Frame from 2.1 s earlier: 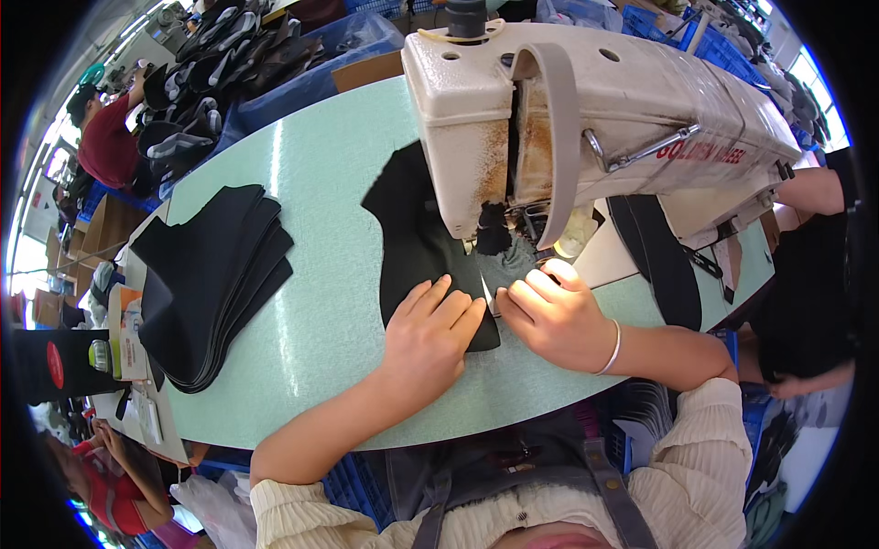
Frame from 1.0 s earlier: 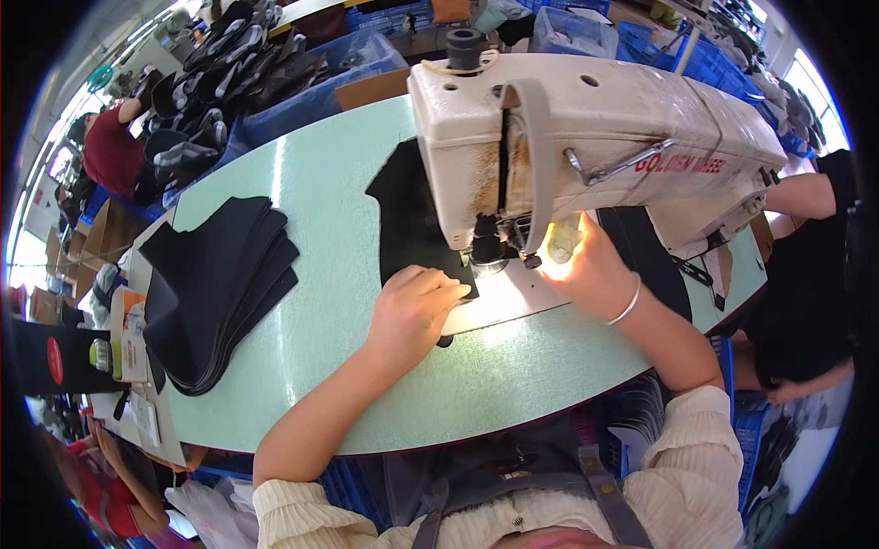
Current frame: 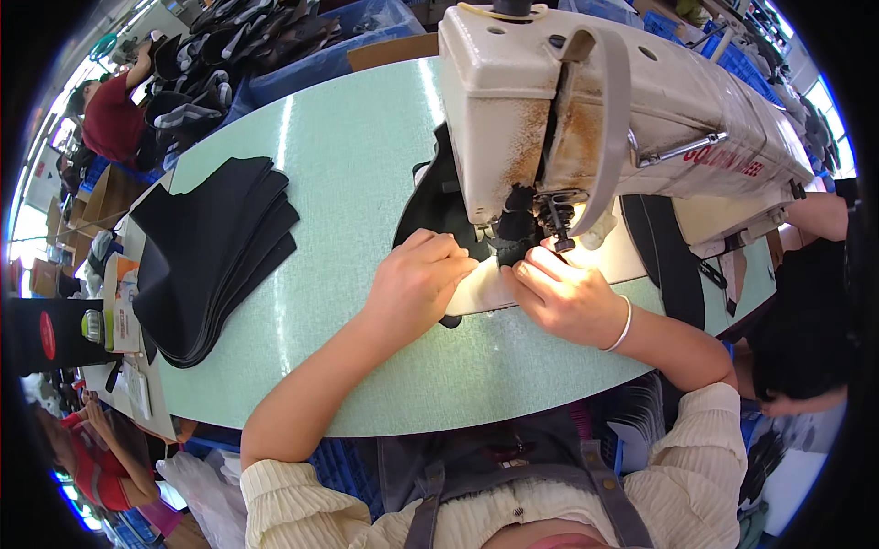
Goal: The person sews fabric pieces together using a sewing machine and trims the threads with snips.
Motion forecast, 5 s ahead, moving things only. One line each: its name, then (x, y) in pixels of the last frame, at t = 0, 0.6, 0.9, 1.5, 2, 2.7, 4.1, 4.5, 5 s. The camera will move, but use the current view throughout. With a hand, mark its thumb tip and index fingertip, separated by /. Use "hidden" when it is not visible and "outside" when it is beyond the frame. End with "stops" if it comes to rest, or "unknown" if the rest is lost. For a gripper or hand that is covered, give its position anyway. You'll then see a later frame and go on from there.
black sewn fabric bootie with gray lining: (435, 206) (432, 191) (435, 182) (438, 193) (436, 192) (451, 223) (437, 188) (439, 180) (439, 180)
black fabric sole piece: (668, 258) (668, 258) (668, 258) (668, 258) (668, 258) (668, 258) (668, 258) (668, 258) (641, 258)
left hand: (457, 277)/(471, 265) (449, 258)/(468, 237) (419, 247)/(425, 241) (440, 290)/(451, 281) (452, 293)/(454, 284) (451, 308)/(471, 287) (465, 280)/(463, 230) (291, 244)/(275, 205) (220, 247)/(195, 229)
right hand: (528, 296)/(515, 273) (518, 287)/(496, 256) (530, 269)/(511, 247) (532, 266)/(508, 249) (528, 271)/(513, 258) (548, 281)/(543, 268) (512, 251)/(516, 246) (613, 229)/(622, 207) (624, 230)/(647, 195)

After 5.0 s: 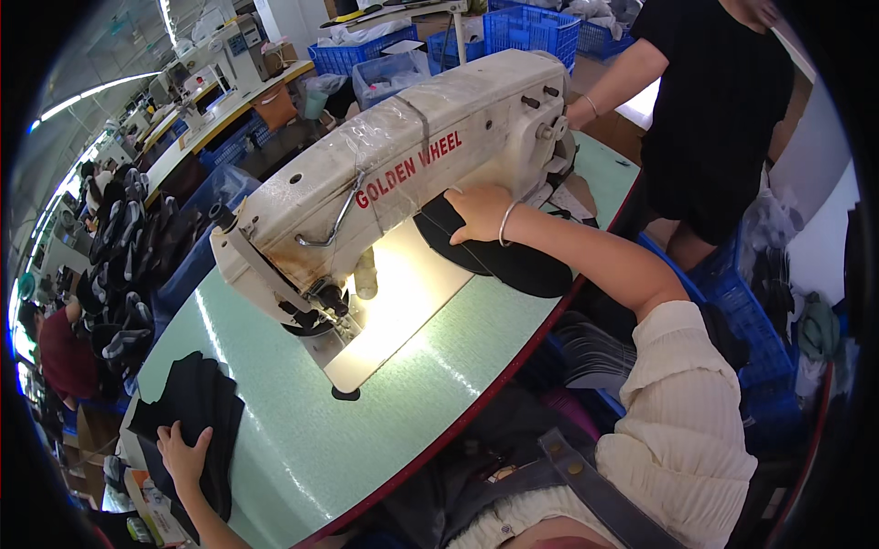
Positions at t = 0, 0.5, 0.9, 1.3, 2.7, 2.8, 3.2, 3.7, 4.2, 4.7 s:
black fabric boot upper panel: (185, 412) (147, 449) (97, 496) (314, 462) (352, 450) stops
black fabric sole piece: (492, 254) (474, 233) (429, 304) (443, 297) (458, 291) (457, 291) (453, 280) (455, 277) (458, 275) (396, 319)
left hand: (200, 430)/(176, 425) (193, 418)/(189, 424) (133, 476)/(140, 483) (369, 424)/(357, 388) (399, 385)/(362, 345) (400, 384)/(362, 345) (391, 374)/(353, 336) (389, 371)/(354, 334) (390, 373)/(357, 339) (398, 429)/(356, 351)
right hand: (461, 247)/(463, 207) (462, 223)/(430, 196) (403, 321)/(368, 329) (421, 355)/(384, 348) (401, 333)/(371, 324) (401, 334)/(372, 325) (397, 330)/(366, 318) (392, 330)/(361, 320) (388, 327)/(370, 319) (400, 321)/(379, 316)

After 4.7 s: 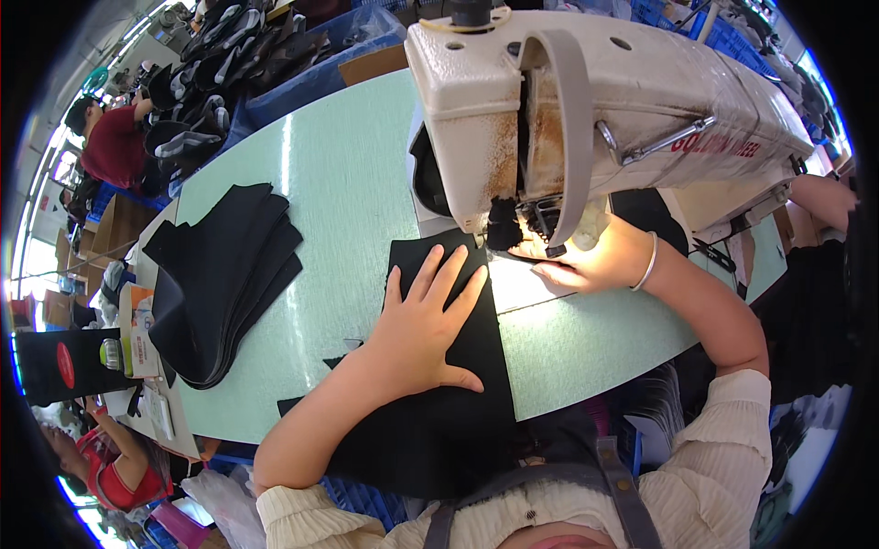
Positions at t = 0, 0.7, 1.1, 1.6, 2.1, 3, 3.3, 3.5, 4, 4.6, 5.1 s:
black fabric boot upper panel: (426, 391) (405, 335) (395, 312) (401, 280) (387, 265) (370, 229) (366, 227) (367, 223) (374, 233) stops
black fabric sole piece: (529, 255) (566, 334) (553, 331) (545, 308) (525, 283) (513, 263) (510, 255) (508, 252) (502, 251) (506, 240) (509, 244)
left hand: (473, 381)/(479, 273) (486, 384)/(481, 281) (491, 387)/(493, 287) (470, 417)/(496, 369) (462, 379)/(474, 378) (460, 316)/(472, 314) (459, 301)/(474, 293) (454, 295)/(477, 280) (475, 280)/(486, 265) (476, 292)/(486, 269) (443, 282)/(456, 264)
right hand: (546, 268)/(530, 250) (526, 296)/(510, 259) (524, 307)/(510, 263) (530, 315)/(511, 270) (535, 288)/(510, 251) (535, 277)/(513, 248) (529, 267)/(522, 241) (530, 262)/(529, 236) (521, 260)/(517, 247) (523, 277)/(506, 265) (535, 247)/(538, 240)

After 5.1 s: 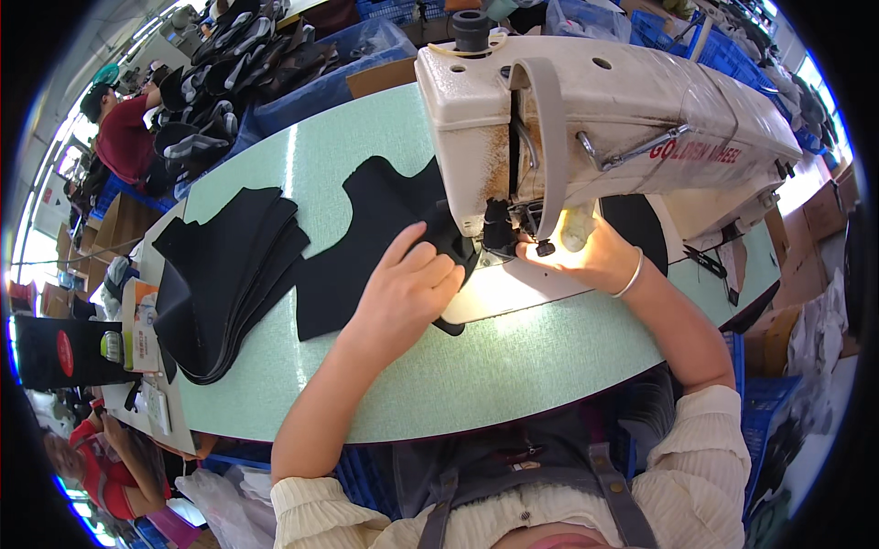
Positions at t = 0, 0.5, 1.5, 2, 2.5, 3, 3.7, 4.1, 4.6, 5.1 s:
black sewn fabric bootie with gray lining: hidden hidden hidden hidden hidden hidden (296, 206) (282, 246) (275, 248) (229, 326)
black fabric boot upper panel: (382, 240) (392, 257) (396, 257) (413, 285) stops
black thread snips: (705, 261) (705, 261) (705, 261) (705, 261) (705, 261) (648, 232) (606, 292) (480, 284) (452, 248) (693, 247)
left hand: (442, 285)/(455, 268) (467, 303)/(475, 276) (473, 305)/(483, 270) (365, 214)/(366, 206) (513, 110)/(509, 105) (520, 106)/(513, 104) (430, 178)/(421, 180) (420, 214)/(414, 213) (418, 220)/(407, 216) (290, 313)/(258, 285)
right hand: (530, 254)/(532, 247) (524, 278)/(499, 265) (521, 293)/(503, 276) (627, 297)/(628, 286) (711, 266)/(708, 253) (652, 230)/(643, 223) (605, 294)/(602, 285) (478, 249)/(461, 291) (455, 224)/(445, 266) (694, 255)/(698, 238)

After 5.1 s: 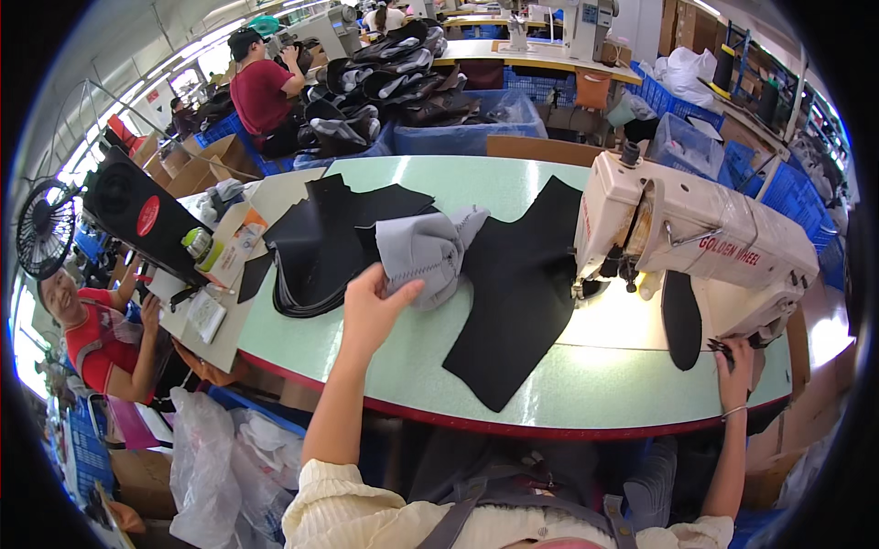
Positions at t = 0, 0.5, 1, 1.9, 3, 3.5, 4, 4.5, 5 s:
black sewn fabric bootie with gray lining: (427, 254) (424, 325) (456, 371) (462, 457) (647, 460) (817, 321) hidden hidden hidden
black fabric boot upper panel: (519, 295) (519, 295) (519, 295) (519, 295) (519, 295) (519, 295) (518, 296) (532, 281) (536, 269)
black fabric sole piece: (591, 288) (591, 288) (591, 288) (591, 288) (591, 288) (591, 288) (591, 288) (604, 303) (603, 306)
left hand: (424, 286)/(400, 256) (406, 357)/(409, 321) (430, 440)/(456, 376) (498, 507)/(515, 469) (535, 498)/(553, 500) (502, 433)/(526, 425) (446, 384)/(489, 357) (505, 332)/(521, 325) (530, 320)/(542, 315)
right hand: (722, 356)/(729, 343) (575, 354)/(554, 327) (498, 301)/(468, 279) (434, 514)/(439, 511) (732, 453)/(730, 463) (821, 379)/(826, 373) (660, 313)/(646, 299) (628, 306)/(617, 298) (615, 309)/(594, 308)

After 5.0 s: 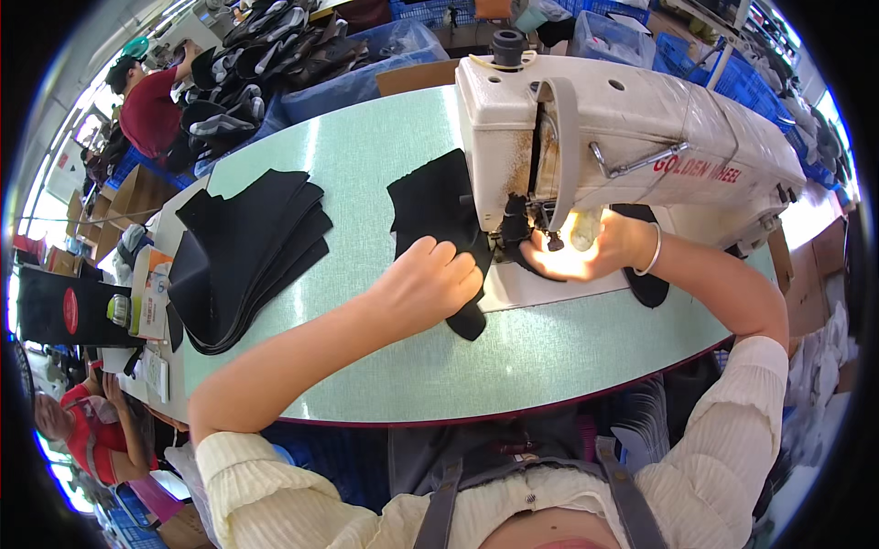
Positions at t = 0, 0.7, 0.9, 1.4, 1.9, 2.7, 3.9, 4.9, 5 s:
black fabric boot upper panel: (437, 226) (446, 242) (448, 243) (448, 239) (449, 233) (457, 248) (455, 235) (446, 203) (447, 202)
black fabric sole piece: (529, 261) (536, 275) (530, 276) (514, 269) (514, 258) (524, 256) (523, 255) (521, 243) (522, 240)
left hand: (449, 286)/(461, 277) (464, 303)/(487, 272) (469, 306)/(490, 277) (470, 313)/(492, 274) (471, 314)/(494, 283) (457, 318)/(487, 288) (456, 315)/(494, 286) (471, 288)/(488, 280) (473, 286)/(485, 278)
right hand: (553, 249)/(524, 255) (542, 278)/(529, 266) (540, 285)/(527, 268) (526, 296)/(511, 265) (522, 288)/(511, 267) (553, 287)/(547, 274) (529, 305)/(515, 276) (526, 295)/(514, 268) (523, 294)/(515, 270)

